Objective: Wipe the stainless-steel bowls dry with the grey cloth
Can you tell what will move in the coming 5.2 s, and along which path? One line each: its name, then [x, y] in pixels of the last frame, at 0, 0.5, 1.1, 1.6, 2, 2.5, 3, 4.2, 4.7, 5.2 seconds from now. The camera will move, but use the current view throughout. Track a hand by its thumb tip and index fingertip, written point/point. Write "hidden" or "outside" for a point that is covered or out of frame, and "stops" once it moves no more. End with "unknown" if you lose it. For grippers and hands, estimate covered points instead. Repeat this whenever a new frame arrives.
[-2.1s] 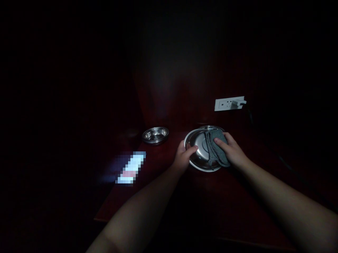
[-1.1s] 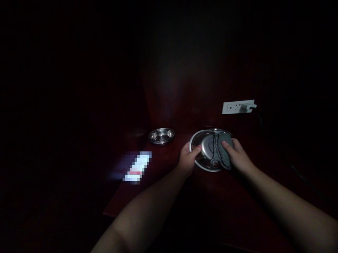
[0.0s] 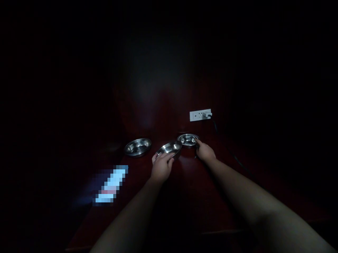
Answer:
grey cloth: [198, 150] [194, 150] [196, 151] [194, 161] [191, 165] [195, 166] [196, 165] [190, 156] stops
stainless-steel bowl: [168, 150] [170, 152] [174, 151] [177, 154] stops
smaller stainless-steel bowl: [189, 140] [188, 139] [190, 135] [181, 140] [177, 149] stops
left hand: [172, 159]/[175, 154] [173, 163]/[177, 160] [176, 164]/[179, 160] [175, 161]/[164, 147] [177, 161]/[165, 146] [177, 160]/[169, 149] [176, 160]/[170, 151] [175, 160]/[176, 158] [175, 159]/[177, 156] [177, 162]/[172, 152]
right hand: [197, 148]/[195, 140] [193, 146]/[192, 144] [195, 144]/[194, 141] [189, 150]/[186, 146] [186, 154]/[184, 150] [187, 153]/[184, 149] [188, 153]/[186, 147] [187, 160]/[184, 157] [188, 160]/[184, 152] [188, 160]/[184, 155]

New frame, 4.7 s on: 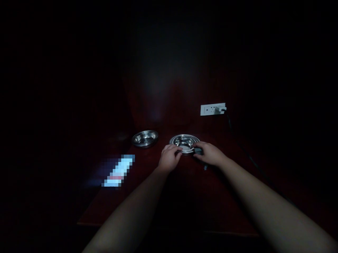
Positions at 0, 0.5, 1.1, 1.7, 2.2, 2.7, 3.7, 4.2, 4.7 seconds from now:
grey cloth: [198, 151] [198, 151] [196, 152] [198, 150] [202, 148] [206, 145] [193, 154] [190, 157] [191, 157]
stainless-steel bowl: [184, 150] [184, 149] [184, 149] [187, 147] [195, 143] [201, 140] [199, 138] stops
smaller stainless-steel bowl: [184, 143] [184, 144] [184, 144] [186, 143] [194, 140] [199, 137] stops
left hand: [181, 154]/[183, 150] [183, 156]/[179, 146] [184, 156]/[179, 150] [185, 161]/[179, 141] [190, 154]/[184, 135] [199, 149]/[190, 133] [153, 145]/[151, 142] unknown
right hand: [195, 155]/[192, 147] [195, 155]/[191, 150] [195, 154]/[191, 152] [195, 154]/[193, 145] [198, 150]/[197, 140] [204, 146]/[205, 136] [195, 153]/[192, 152] [192, 153]/[187, 152] [192, 152]/[187, 153]

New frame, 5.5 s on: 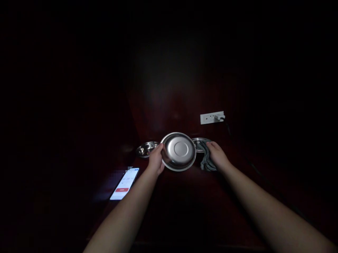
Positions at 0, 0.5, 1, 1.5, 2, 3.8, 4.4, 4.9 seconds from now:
grey cloth: [206, 159] [213, 161] [213, 165] [213, 169] [212, 162] hidden [209, 165] [211, 166]
stainless-steel bowl: [178, 151] [188, 166] [188, 167] [187, 166] [187, 166] [193, 172] [189, 163] [191, 171]
left hand: [163, 144]/[166, 145] [172, 155]/[177, 156] [172, 155]/[178, 156] [171, 154]/[176, 155] [172, 154]/[175, 154] [178, 157]/[184, 159] [174, 154]/[179, 154] [173, 153]/[182, 154]
right hand: [206, 143]/[204, 146] [206, 151]/[205, 148] unknown

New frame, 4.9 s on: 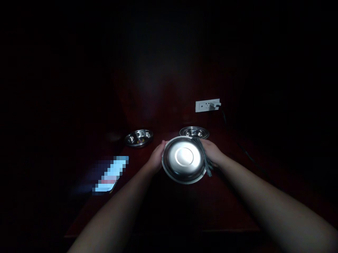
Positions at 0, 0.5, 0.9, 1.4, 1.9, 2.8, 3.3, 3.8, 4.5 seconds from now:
stainless-steel bowl: [184, 160] [183, 148] [186, 157] [186, 148] [187, 154] [185, 157] stops
left hand: [165, 141]/[175, 142] [168, 142]/[171, 141] [170, 142]/[175, 144] [170, 143]/[173, 143] [170, 142]/[175, 144] [169, 141]/[173, 146] [170, 142]/[172, 147] stops
right hand: [195, 139]/[191, 143] [199, 136]/[196, 140] [196, 140]/[193, 143] [201, 135]/[197, 136] [197, 137]/[194, 143] [196, 140]/[191, 144] [195, 140]/[190, 144] [200, 137]/[199, 142] [198, 138]/[197, 144]

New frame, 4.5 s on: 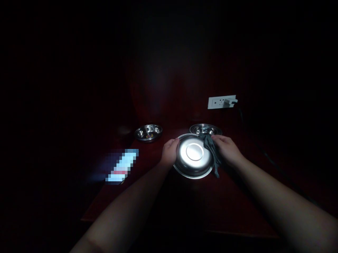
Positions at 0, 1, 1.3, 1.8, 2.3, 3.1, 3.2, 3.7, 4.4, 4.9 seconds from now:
stainless-steel bowl: [193, 155] [193, 156] [193, 156] [193, 154] [193, 154] [193, 148] [192, 150] [190, 145] [192, 149] [193, 153]
right hand: [210, 136]/[208, 142] [206, 140]/[205, 143] [206, 140]/[205, 144] [208, 140]/[206, 142] [206, 142]/[205, 143] [211, 136]/[208, 139] [210, 137]/[207, 140] [209, 138]/[206, 135] [206, 139]/[202, 133] [204, 143]/[199, 133]

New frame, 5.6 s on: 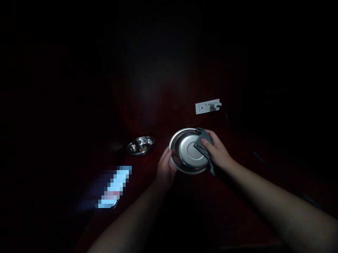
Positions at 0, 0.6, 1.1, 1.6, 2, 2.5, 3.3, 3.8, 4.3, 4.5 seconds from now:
grey cloth: [203, 145] [198, 152] [198, 150] [198, 150] [198, 151] [198, 153] [196, 154] [196, 155] [200, 155] [200, 155]
stainless-steel bowl: [190, 150] [184, 152] [184, 152] [184, 151] [184, 153] [184, 153] [183, 153] [183, 152] [188, 152] [188, 153]
left hand: [172, 148]/[177, 143] [175, 150]/[177, 148] [176, 151]/[176, 150] [173, 151]/[175, 149] [173, 151]/[175, 149] [174, 151]/[175, 149] [166, 150]/[173, 153] [167, 149]/[173, 154] [170, 149]/[176, 156] [171, 149]/[176, 155]
right hand: [201, 139]/[200, 132] [196, 145]/[193, 137] [196, 147]/[195, 135] [194, 148]/[198, 133] [193, 149]/[194, 136] [193, 149]/[195, 139] [197, 149]/[195, 137] [196, 149]/[194, 138] [199, 150]/[197, 139] [199, 149]/[197, 139]

